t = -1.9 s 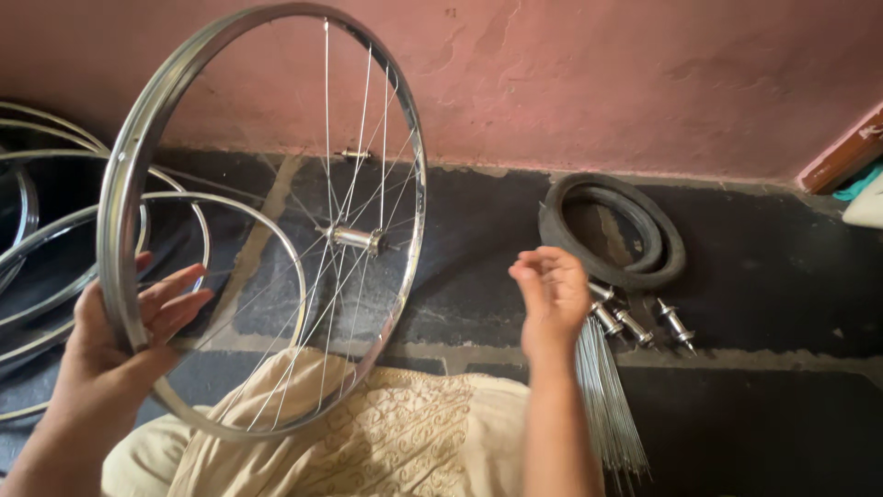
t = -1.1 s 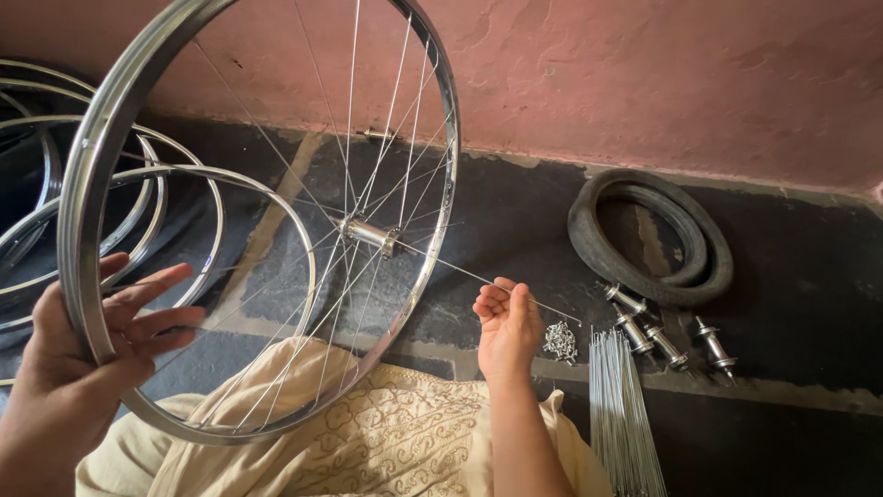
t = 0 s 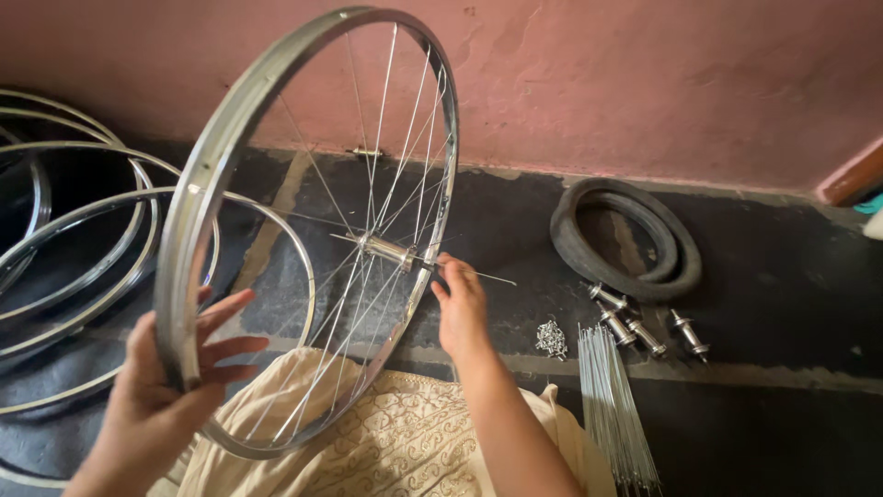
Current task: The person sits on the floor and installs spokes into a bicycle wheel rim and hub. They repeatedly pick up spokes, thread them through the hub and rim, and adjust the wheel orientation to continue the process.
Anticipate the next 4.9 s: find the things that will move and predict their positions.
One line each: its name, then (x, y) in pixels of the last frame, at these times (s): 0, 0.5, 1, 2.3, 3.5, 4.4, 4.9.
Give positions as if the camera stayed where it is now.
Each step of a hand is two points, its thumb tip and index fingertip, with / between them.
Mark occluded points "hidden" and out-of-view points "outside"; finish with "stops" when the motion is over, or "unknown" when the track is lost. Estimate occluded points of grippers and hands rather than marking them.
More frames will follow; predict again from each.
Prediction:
partly spoked bicycle wheel: (352, 244) (366, 254) (385, 258) (372, 257) (352, 253) (346, 245) (354, 243)
thin steel spoke: (424, 260) (413, 261) (394, 261) (346, 229) hidden hidden hidden
left hand: (221, 381)/(200, 294) (271, 285)/(297, 275) (315, 244)/(325, 240) (344, 179)/(312, 160) (278, 414)/(286, 330) (267, 368)/(278, 345) (243, 389)/(244, 378)
right hand: (451, 264)/(446, 258) (407, 267)/(427, 244) (416, 277)/(436, 248) (408, 268)/(429, 241) (394, 274)/(388, 258) (548, 312)/(550, 301) (568, 348)/(569, 347)

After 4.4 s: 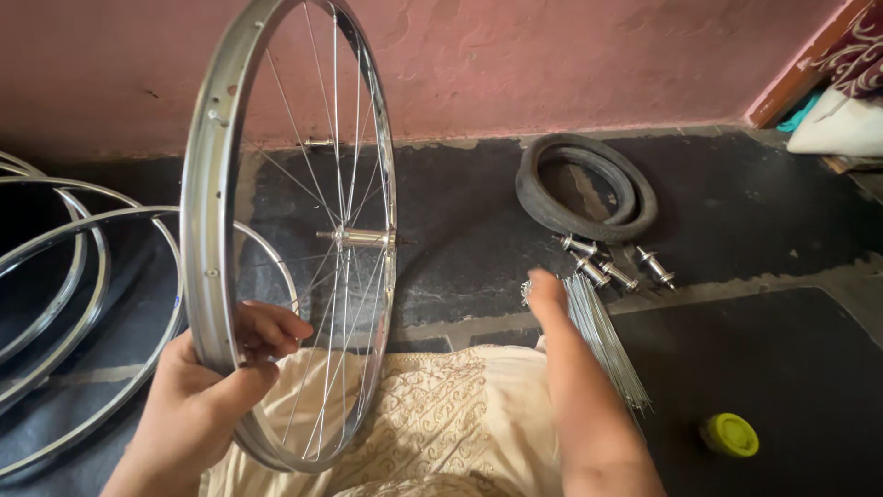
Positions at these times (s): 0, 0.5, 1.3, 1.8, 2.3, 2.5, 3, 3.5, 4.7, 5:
partly spoked bicycle wheel: (324, 237) (331, 235) (380, 230) (391, 229) (390, 232) (392, 232) (383, 231) (382, 232) (371, 236) (375, 235)
small metal spoke nipple: hidden hidden hidden hidden hidden hidden (518, 365) (459, 299) (447, 318) hidden
left hand: (268, 374)/(276, 350) (249, 399)/(248, 389) (418, 330)/(415, 316) (421, 301)/(447, 283) (449, 301)/(454, 300) (444, 328)/(450, 322) (446, 297)/(451, 300) (444, 291)/(452, 288) (440, 309)/(453, 305) (435, 307)/(458, 296)
right hand: (526, 271)/(526, 260) (549, 302)/(550, 300) (452, 403)/(452, 403) (428, 422)/(433, 413) (435, 434)/(435, 423) (444, 445)/(445, 436) (521, 355)/(517, 348) (466, 309)/(459, 296) (458, 342)/(451, 324) (429, 317)/(451, 267)

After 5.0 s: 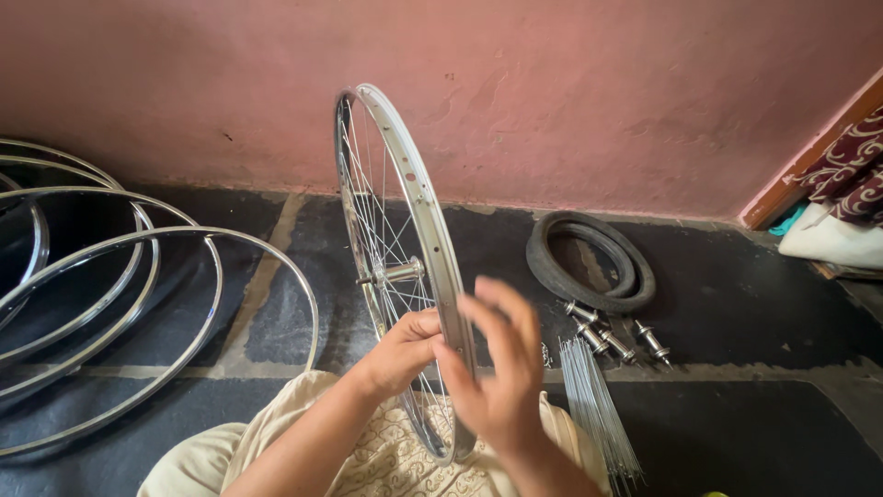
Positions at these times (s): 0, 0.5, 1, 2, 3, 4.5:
right hand: (443, 344)/(468, 302) (410, 273)/(429, 199) (422, 267)/(438, 192) (474, 406)/(472, 386) (462, 436)/(486, 400) (476, 402)/(457, 403)

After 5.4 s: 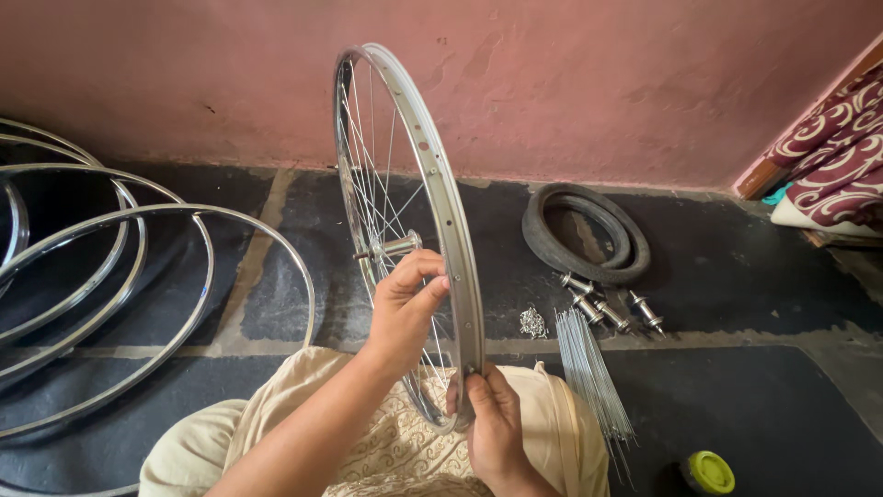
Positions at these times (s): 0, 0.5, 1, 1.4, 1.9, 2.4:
left hand: (455, 282)/(456, 276) (441, 264)/(455, 256) (426, 190)/(425, 178) (416, 188)/(430, 169) (424, 190)/(427, 184) (417, 185)/(424, 176)

